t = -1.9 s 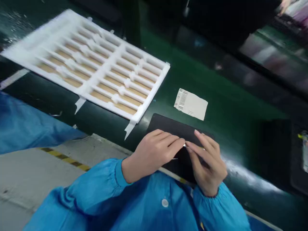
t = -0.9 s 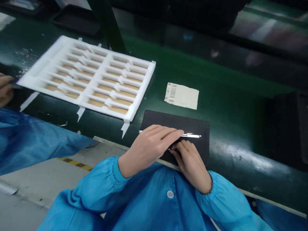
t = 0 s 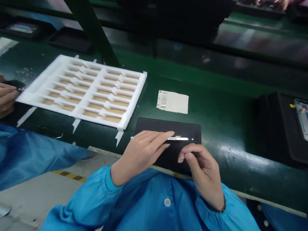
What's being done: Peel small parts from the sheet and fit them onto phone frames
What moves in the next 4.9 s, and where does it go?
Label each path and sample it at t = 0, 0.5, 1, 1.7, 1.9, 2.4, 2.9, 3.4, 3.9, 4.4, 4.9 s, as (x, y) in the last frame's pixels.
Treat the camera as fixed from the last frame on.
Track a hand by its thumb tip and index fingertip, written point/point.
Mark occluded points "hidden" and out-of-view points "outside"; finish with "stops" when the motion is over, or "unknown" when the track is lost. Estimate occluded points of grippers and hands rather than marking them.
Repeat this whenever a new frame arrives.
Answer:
phone frame with yellow tab: (164, 138) (166, 140) (168, 139) (170, 143) (168, 147) (144, 134) (48, 98) stops
phone frame with yellow tab: (303, 119) (303, 119) (303, 119) hidden hidden hidden hidden hidden outside outside (190, 135)
black plastic tray: (295, 128) (295, 128) (295, 128) (295, 128) (295, 128) (295, 128) (295, 128) (295, 128) (295, 128) (295, 128) outside
tiny thin strip part: (183, 153) (174, 143) hidden hidden hidden hidden hidden hidden hidden hidden hidden
left hand: (166, 145)/(173, 133) (170, 149)/(174, 146) (167, 143)/(172, 141) (166, 146)/(172, 139) (162, 147)/(168, 139) (128, 143)/(126, 123) (77, 163)/(67, 150) (90, 158)/(91, 147) (163, 155)/(172, 150) (219, 162)/(219, 140) (185, 129)/(184, 118)
right hand: (187, 152)/(182, 153) (174, 143)/(173, 145) (180, 143)/(182, 137) (180, 149)/(171, 144) (179, 152)/(171, 148) (163, 136)/(161, 137) (61, 104)/(65, 106) (69, 111)/(63, 99) (304, 119)/outside outside/(302, 128) (279, 126)/(292, 119)

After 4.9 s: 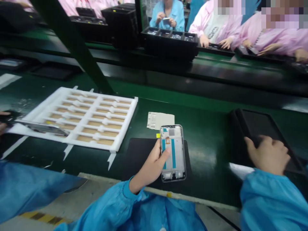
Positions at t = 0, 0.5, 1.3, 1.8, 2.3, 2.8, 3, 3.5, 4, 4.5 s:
phone frame with yellow tab: (172, 153) (160, 151) (157, 154) (156, 155) (156, 154) (160, 154) (160, 152) (156, 156) (158, 156) (167, 156)
black plastic tray: (266, 136) (180, 92) (156, 88) stops
white sheet of small parts: (160, 120) (160, 120) (160, 120) (160, 120) (161, 124) (164, 124) (166, 127) stops
left hand: (170, 147)/(170, 136) (161, 146)/(162, 148) (161, 148)/(157, 148) (161, 149)/(155, 150) (161, 149)/(155, 150) (163, 151)/(160, 149) (163, 150)/(161, 148) (155, 156)/(159, 148) (158, 156)/(161, 155) (162, 158)/(166, 158)
right hand: (245, 136)/(254, 130) (186, 99)/(186, 98) (162, 127)/(162, 130) (164, 127)/(164, 130) (164, 127)/(163, 129) (171, 120)/(174, 119) (173, 126)/(178, 124) (163, 154)/(162, 153) (171, 158)/(171, 149) (179, 161)/(170, 158)

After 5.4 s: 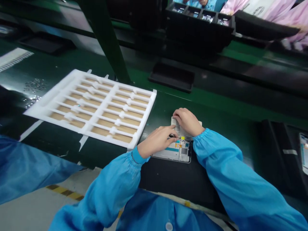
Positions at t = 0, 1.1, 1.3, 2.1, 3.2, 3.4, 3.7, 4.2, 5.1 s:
phone frame with yellow tab: (172, 150) (180, 164) (178, 165) (176, 166) (143, 172) (74, 134) (49, 123) (63, 115) (63, 115)
phone frame with yellow tab: (305, 154) (305, 154) (305, 154) (305, 154) hidden hidden hidden outside (218, 160)
left hand: (177, 139)/(178, 141) (176, 168)/(180, 162) (174, 167)/(179, 163) (169, 172)/(175, 169) (124, 173)/(133, 168) (45, 131)/(60, 126) (38, 118)/(46, 117) (97, 134)/(100, 113) (207, 158)/(202, 147)
right hand: (175, 115)/(173, 118) (194, 168)/(197, 159) (190, 169)/(186, 162) (184, 171)/(176, 167) (224, 173)/(220, 161) (221, 167)/(212, 159) unknown

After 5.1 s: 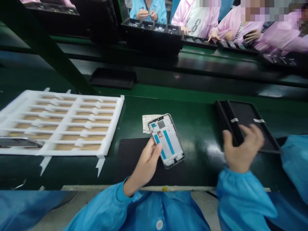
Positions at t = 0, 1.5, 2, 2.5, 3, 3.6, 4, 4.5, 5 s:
phone frame with yellow tab: (167, 141) (154, 157) (153, 157) (153, 155) (155, 157) (158, 157) (154, 157) (151, 155) (147, 150)
left hand: (163, 142)/(164, 136) (150, 146)/(151, 148) (150, 147)/(151, 149) (146, 156)/(152, 152) (153, 159)/(156, 156) (152, 160)/(156, 157) (151, 161)/(156, 157) (148, 152)/(156, 147) (146, 137)/(150, 137)
right hand: (223, 136)/(234, 129) (149, 117)/(147, 120) (152, 102)/(154, 105) (161, 146)/(159, 139) (160, 158)/(157, 153) (167, 158)/(164, 158) (170, 160)/(160, 157) (146, 116)/(145, 117) (142, 117)/(142, 120)

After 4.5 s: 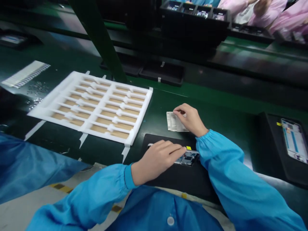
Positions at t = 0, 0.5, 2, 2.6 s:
phone frame with yellow tab: (177, 156) (168, 147) (179, 164) (171, 167)
left hand: (178, 154)/(186, 151) (172, 135)/(176, 136) (170, 168)/(178, 163) (165, 169)/(171, 164)
right hand: (176, 113)/(174, 114) (170, 113)/(169, 116) (186, 164)/(185, 163) (179, 170)/(175, 167)

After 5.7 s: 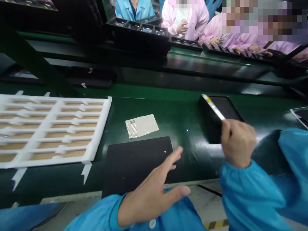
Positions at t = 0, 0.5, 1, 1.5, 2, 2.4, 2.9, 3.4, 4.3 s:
phone frame with yellow tab: (214, 109) (154, 154) (148, 156) (149, 160) (146, 163) (146, 165) (145, 163) (132, 167) (124, 162)
black plastic tray: (224, 112) (224, 112) (180, 86) (123, 85) stops
left hand: (188, 188)/(182, 150) (148, 143)/(153, 148) (150, 148)/(151, 147) (149, 154)/(149, 153) (150, 152)/(148, 151) (151, 154)/(147, 155) (150, 155)/(146, 157) (135, 165)/(128, 168) (130, 156)/(128, 155)
right hand: (222, 123)/(221, 129) (215, 132)/(219, 127) (184, 103)/(187, 102) (145, 109)/(143, 110) (146, 133)/(145, 135) (148, 132)/(148, 136) (151, 118)/(153, 121) (147, 128)/(147, 130) (148, 124)/(149, 126)

